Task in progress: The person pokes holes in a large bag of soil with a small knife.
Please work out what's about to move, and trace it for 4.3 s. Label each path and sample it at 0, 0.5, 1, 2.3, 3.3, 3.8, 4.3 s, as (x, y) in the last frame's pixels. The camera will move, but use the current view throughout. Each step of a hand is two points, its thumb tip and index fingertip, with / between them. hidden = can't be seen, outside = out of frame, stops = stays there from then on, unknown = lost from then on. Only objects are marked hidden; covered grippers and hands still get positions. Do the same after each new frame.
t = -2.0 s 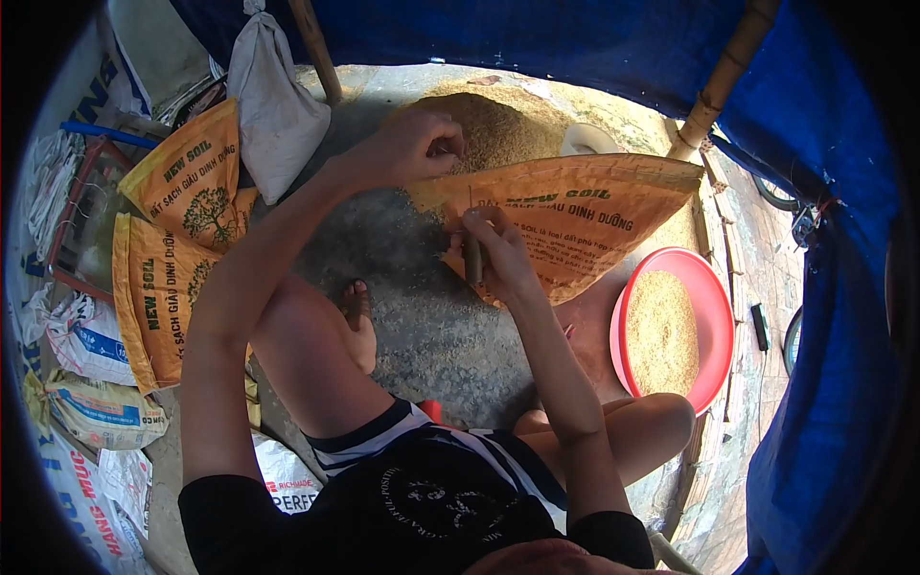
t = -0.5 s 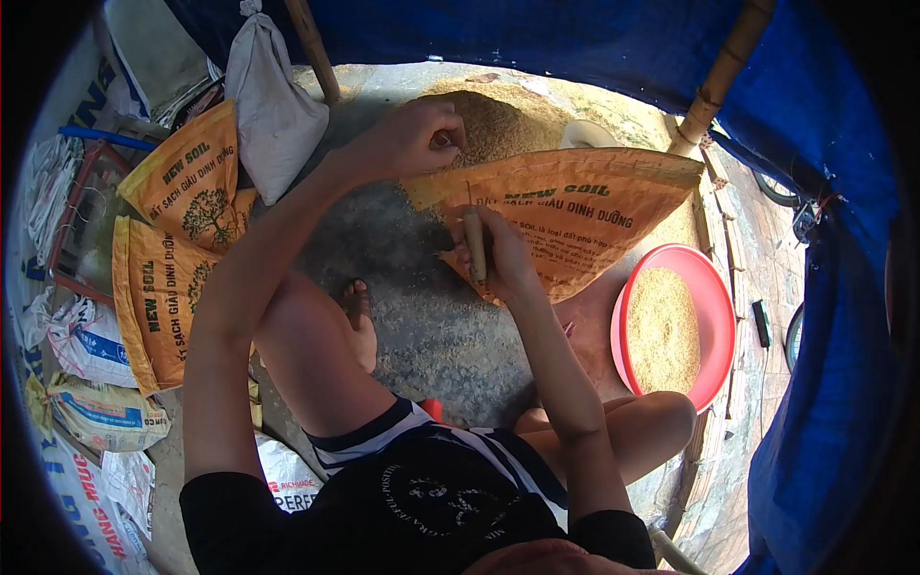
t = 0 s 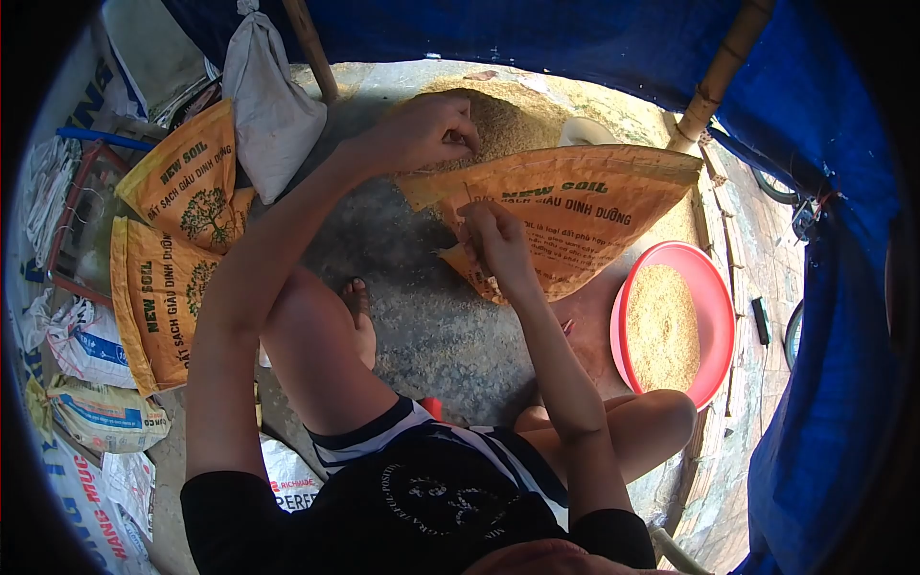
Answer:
wooden-handled awl (small knife): (474, 230) (477, 225) (477, 230) (475, 211) (504, 211) (518, 214) (517, 192)
left hand: (465, 153)/(469, 147) (462, 160)/(461, 154) (449, 144)/(452, 151) (468, 157)/(463, 136) (455, 148)/(452, 130) (464, 158)/(472, 136) (468, 157)/(472, 145)
right hand: (479, 206)/(461, 218) (480, 212)/(474, 214) (482, 203)/(463, 209) (467, 208)/(466, 215) (502, 224)/(505, 207) (518, 223)/(521, 209) (499, 195)/(508, 186)

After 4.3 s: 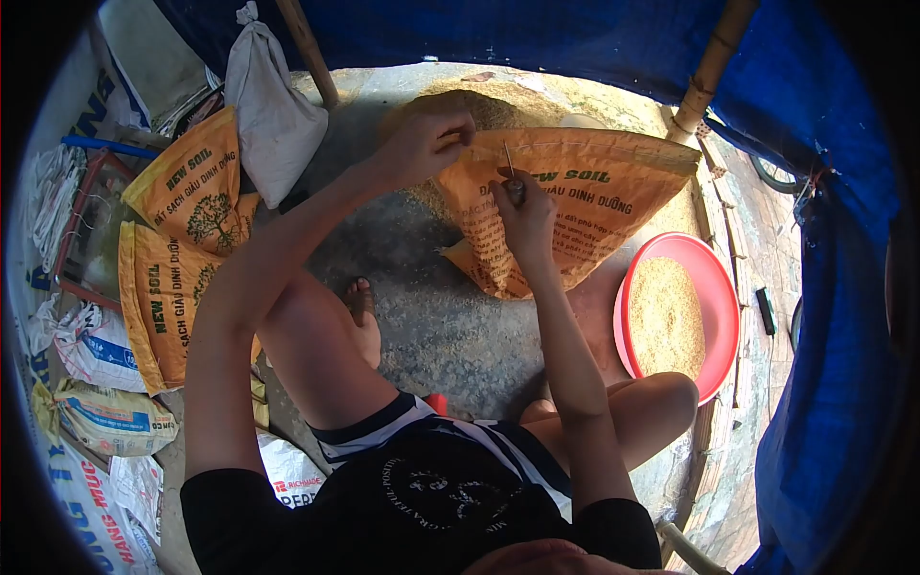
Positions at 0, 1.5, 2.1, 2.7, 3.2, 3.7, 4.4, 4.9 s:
wooden-handled awl (small knife): (513, 183) (522, 177) (525, 177) (508, 180) (479, 192) (457, 217) (454, 217) (459, 210)
left hand: (464, 150)/(467, 139) (479, 166)/(475, 153) (478, 167)/(480, 156) (460, 159)/(454, 156) (438, 168)/(433, 171) (470, 147)/(466, 147) (472, 140)/(455, 146) (427, 98)/(434, 110)
right hand: (496, 186)/(504, 178) (487, 167)/(506, 156) (494, 166)/(520, 152) (489, 171)/(511, 153) (461, 183)/(463, 167) (444, 203)/(441, 186) (444, 209)/(439, 190) (447, 197)/(446, 183)

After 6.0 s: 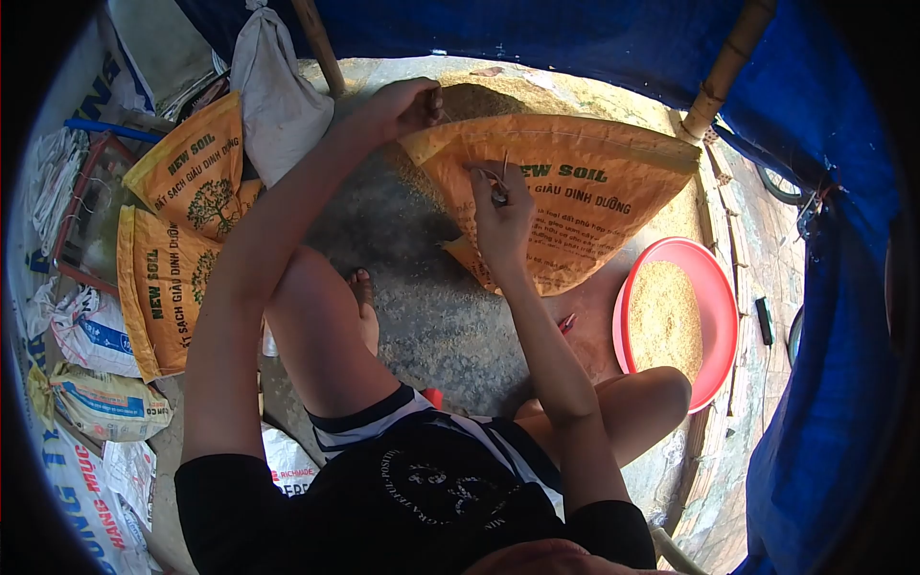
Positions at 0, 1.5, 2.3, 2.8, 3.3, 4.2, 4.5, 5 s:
wooden-handled awl (small knife): (500, 188) (447, 191) (449, 191) (457, 182) (443, 200) (459, 221) (447, 220) (445, 236)
left hand: (436, 85)/(435, 93) (419, 137)/(419, 126) (421, 141)/(429, 129) (441, 166)/(458, 156) (442, 118)/(471, 123) (476, 153)/(462, 188) (444, 170)/(447, 175) (425, 153)/(418, 151)
right hand: (482, 176)/(479, 168) (436, 197)/(440, 177) (436, 192)/(433, 182) (444, 177)/(450, 173) (428, 204)/(432, 200) (444, 223)/(442, 210) (440, 226)/(437, 213) (432, 223)/(433, 209)

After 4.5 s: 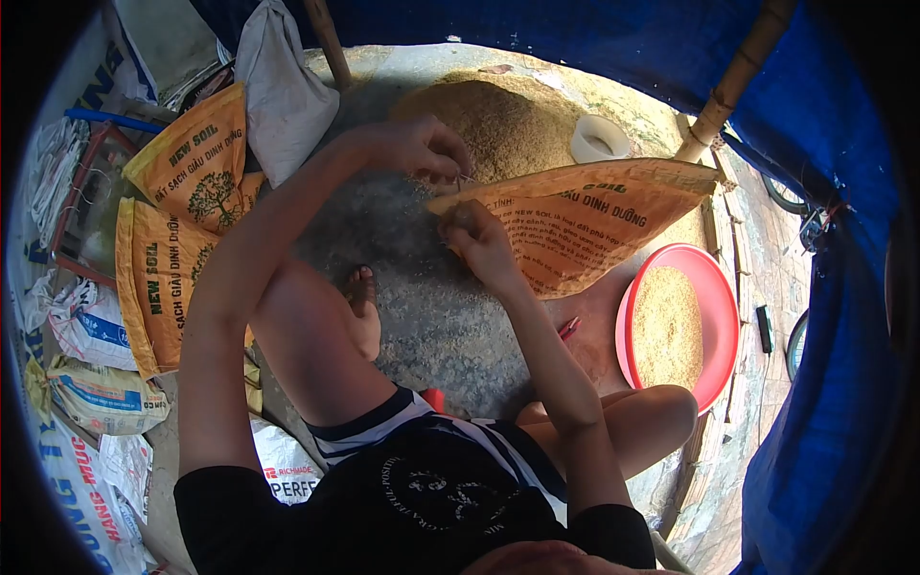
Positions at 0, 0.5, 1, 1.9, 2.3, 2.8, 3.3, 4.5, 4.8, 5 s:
wooden-handled awl (small knife): (460, 223) (458, 239) (463, 244) (466, 242) (471, 244) (472, 226) (472, 230) (466, 213) (483, 202) (483, 198)
left hand: (460, 172)/(462, 177) (441, 154)/(433, 151) (463, 142)/(459, 133) (435, 148)/(431, 141) (456, 149)/(453, 140) (465, 162)/(463, 154) (446, 151)/(448, 149) (464, 137)/(460, 118) (455, 138)/(455, 121) (455, 144)/(456, 133)
right hand: (452, 228)/(450, 215) (445, 226)/(445, 211) (448, 219)/(461, 212) (457, 208)/(449, 212) (456, 213)/(457, 214) (465, 220)/(471, 210) (462, 205)/(465, 200) (473, 189)/(451, 194) (472, 209)/(494, 198) (477, 205)/(497, 193)

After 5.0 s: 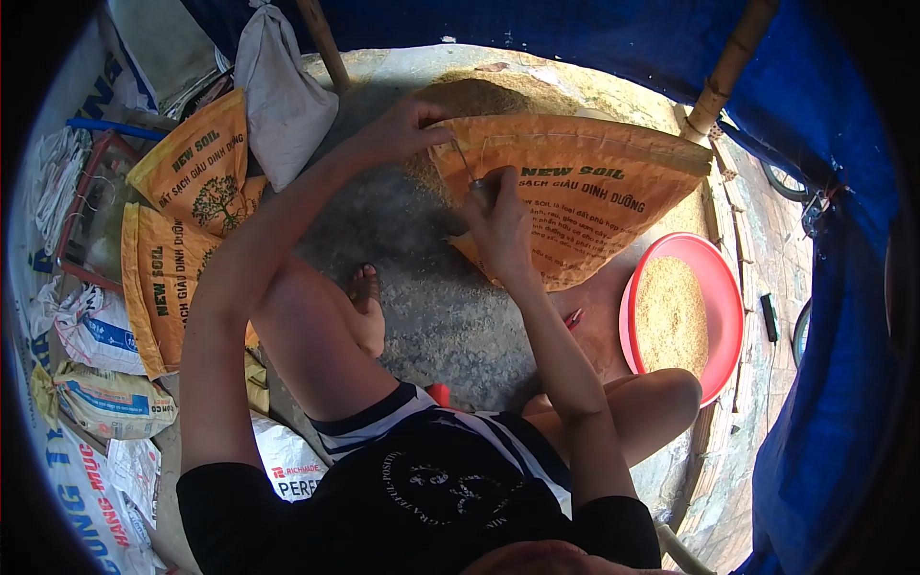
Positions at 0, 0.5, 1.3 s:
wooden-handled awl (small knife): (477, 188) (499, 198) (543, 164)
left hand: (448, 137)/(449, 127) (447, 142)/(454, 128) (476, 129)/(469, 115)
right hand: (472, 195)/(490, 183) (498, 199)/(498, 202) (510, 160)/(511, 159)

